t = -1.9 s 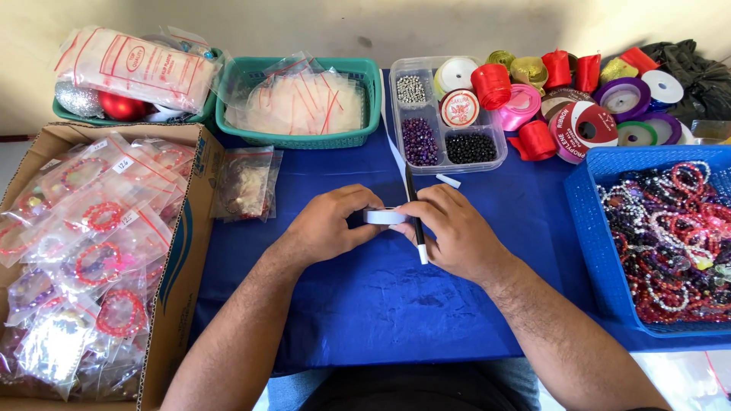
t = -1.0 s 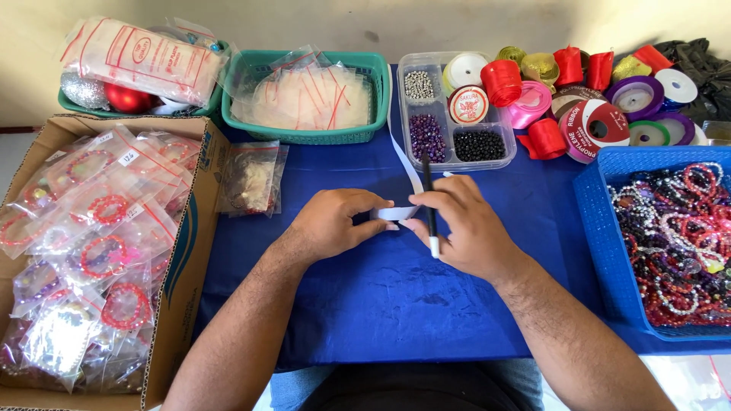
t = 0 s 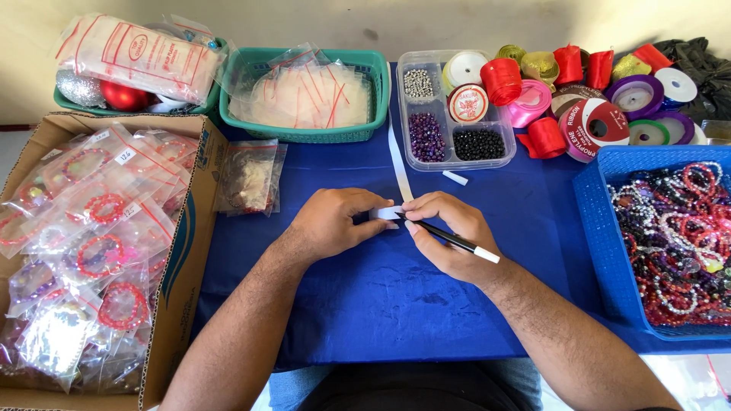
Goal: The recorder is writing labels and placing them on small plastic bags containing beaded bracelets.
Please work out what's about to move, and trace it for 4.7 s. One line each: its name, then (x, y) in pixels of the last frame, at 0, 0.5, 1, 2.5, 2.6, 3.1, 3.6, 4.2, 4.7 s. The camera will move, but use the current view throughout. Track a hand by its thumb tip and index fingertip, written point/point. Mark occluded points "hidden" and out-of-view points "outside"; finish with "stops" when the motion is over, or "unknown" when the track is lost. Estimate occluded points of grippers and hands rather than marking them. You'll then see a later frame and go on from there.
black marker pen with white end: (447, 236) (445, 237) (448, 237) (455, 230) (454, 232) (496, 216) (492, 196) stops
right hand: (412, 229)/(416, 219) (410, 228)/(415, 219) (413, 227)/(415, 219) (420, 223)/(419, 219) (419, 222)/(419, 218) (463, 186)/(458, 174) (511, 192)/(520, 167) (399, 228)/(407, 196) (401, 219)/(406, 193)

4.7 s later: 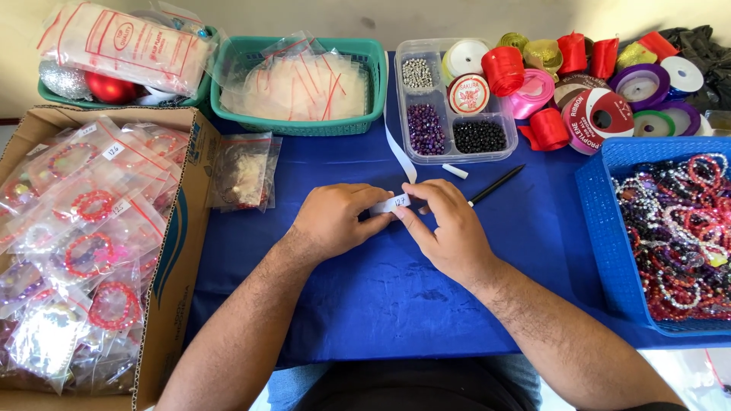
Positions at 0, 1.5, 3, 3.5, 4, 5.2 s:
white label tape roll: (383, 207) (368, 173) stops
small zip bag with dark ring bracelet: (244, 172) (244, 172) hidden (257, 156) (385, 229) (388, 231)
white sticker label marked 127: (397, 202) (413, 180) (411, 169) (410, 178) (401, 208) (400, 204)
left hand: (389, 219)/(387, 198) (379, 198)/(375, 174) (299, 161)/(274, 144) (287, 150)/(284, 149) (377, 203)/(385, 199) (392, 215)/(393, 216)
right hand: (400, 213)/(406, 187) (421, 195)/(420, 178) (414, 203)/(418, 167) (415, 202)/(417, 178) (416, 207)/(412, 202) (407, 212)/(415, 208)

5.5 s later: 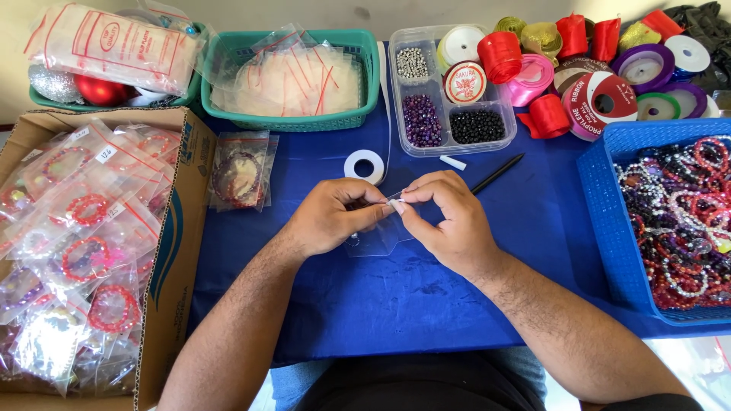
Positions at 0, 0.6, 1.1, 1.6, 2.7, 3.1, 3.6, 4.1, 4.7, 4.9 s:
white label tape roll: (363, 168) (363, 168) (363, 168) (363, 168) (371, 170) (378, 192) (381, 210) (386, 205) (382, 207) (381, 208)
black marker pen with white end: (492, 176) (492, 176) (492, 176) (492, 176) (494, 179) (458, 212) (418, 219) (427, 215) (446, 233) (446, 234)
small zip bag with dark ring bracelet: (380, 227) (383, 228) (378, 218) (76, 199) (69, 228) stops
white sticker label marked 127: (394, 201) (396, 200) (392, 181) (75, 146) (94, 181) stops
left hand: (386, 211)/(385, 213) (388, 212)/(384, 216) (377, 187)/(380, 187) (70, 159)/(80, 164) (366, 198)/(370, 178) (378, 214)/(374, 194) (379, 232)/(381, 206) (381, 221)/(389, 197) stops
right hand: (402, 209)/(410, 201) (401, 205)/(404, 209) (450, 176)/(438, 176) (439, 192)/(444, 181) (509, 186)/(508, 174) (433, 208)/(440, 188) (398, 228)/(397, 203) (406, 223)/(405, 197) (412, 224)/(406, 205) (409, 224)/(411, 215)

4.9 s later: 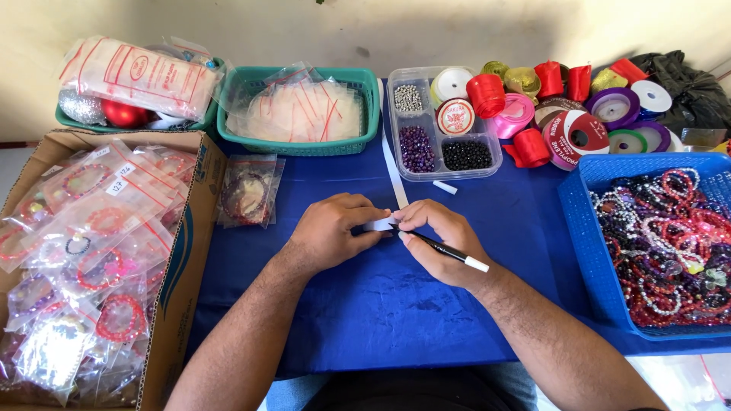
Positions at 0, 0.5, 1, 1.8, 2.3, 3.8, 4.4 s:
black marker pen with white end: (440, 248) (433, 249) (438, 244) (439, 243) (439, 242) (479, 191) (479, 191)
right hand: (406, 238)/(407, 229) (401, 238)/(404, 228) (405, 234)/(407, 226) (409, 233)/(409, 226) (407, 233)/(409, 226) (446, 205)/(446, 193) (386, 230)/(395, 211)

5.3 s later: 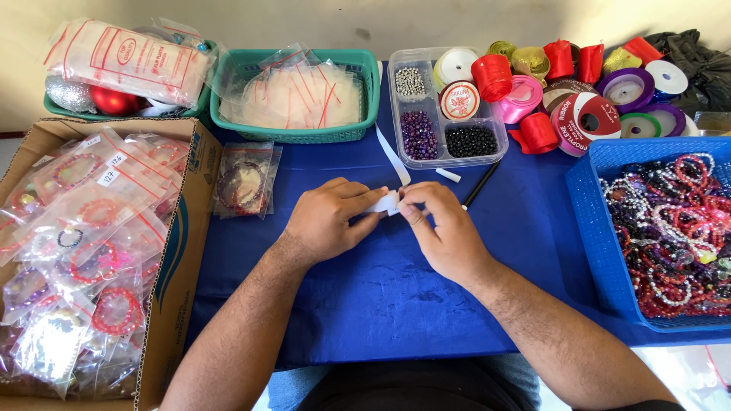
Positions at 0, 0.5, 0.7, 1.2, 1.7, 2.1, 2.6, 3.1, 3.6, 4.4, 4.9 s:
white label tape roll: (377, 205) (372, 188) stops
small zip bag with purple bead bracelet: (244, 180) (244, 180) (244, 180) (249, 170) (336, 203) (379, 239) (382, 238) (380, 239) (382, 241) (380, 235) (173, 181)
white sticker label marked 128: (393, 202) (408, 189) (409, 189) (405, 196) (409, 205) (391, 218) (394, 214) (392, 216) (393, 217) (391, 209) (267, 209)
left hand: (375, 219)/(385, 192) (378, 223)/(382, 190) (384, 220)/(375, 186) (269, 165)/(257, 160) (335, 176)/(330, 177) (379, 204)/(387, 212) (376, 217)/(387, 218) (384, 222)/(387, 226) (385, 222)/(385, 227) (382, 210)/(382, 219) (145, 136)/(153, 143)
right hand: (400, 210)/(404, 205) (440, 183)/(422, 191) (439, 185)/(422, 192) (424, 197)/(417, 198) (423, 208)/(423, 204) (405, 218)/(401, 216) (404, 216)/(405, 214) (401, 220)/(407, 215) (404, 216)/(410, 201) (409, 211)/(416, 202) (424, 208)/(434, 197)

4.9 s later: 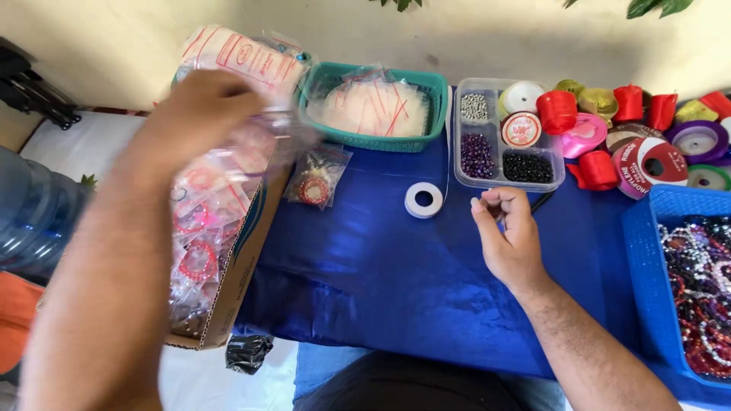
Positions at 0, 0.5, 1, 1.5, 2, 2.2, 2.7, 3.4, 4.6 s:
white label tape roll: (423, 200) (423, 200) (423, 200) (424, 194) (428, 209) (421, 218) stops
black marker pen with white end: (539, 203) (539, 203) (525, 214) (537, 210) (491, 209) (454, 213) (464, 214) (486, 226) (476, 241)
small zip bag with purple bead bracelet: (268, 143) (215, 196) stops
white sticker label marked 128: (331, 186) (221, 166) stops
left hand: (257, 103)/(259, 112) (208, 158)/(192, 156) (400, 184)/(405, 164) (424, 213)/(426, 195) (425, 221)/(428, 206) (422, 221)/(425, 210) (418, 219)/(429, 199) (423, 218)/(434, 196) (425, 219)/(435, 198)
right hand: (475, 208)/(486, 199) (476, 210)/(484, 202) (532, 215)/(534, 208) (536, 219)/(541, 211) (481, 200)/(487, 189) (437, 230)/(438, 203) (442, 224)/(448, 201) (468, 216)/(465, 184) (448, 227)/(453, 217)

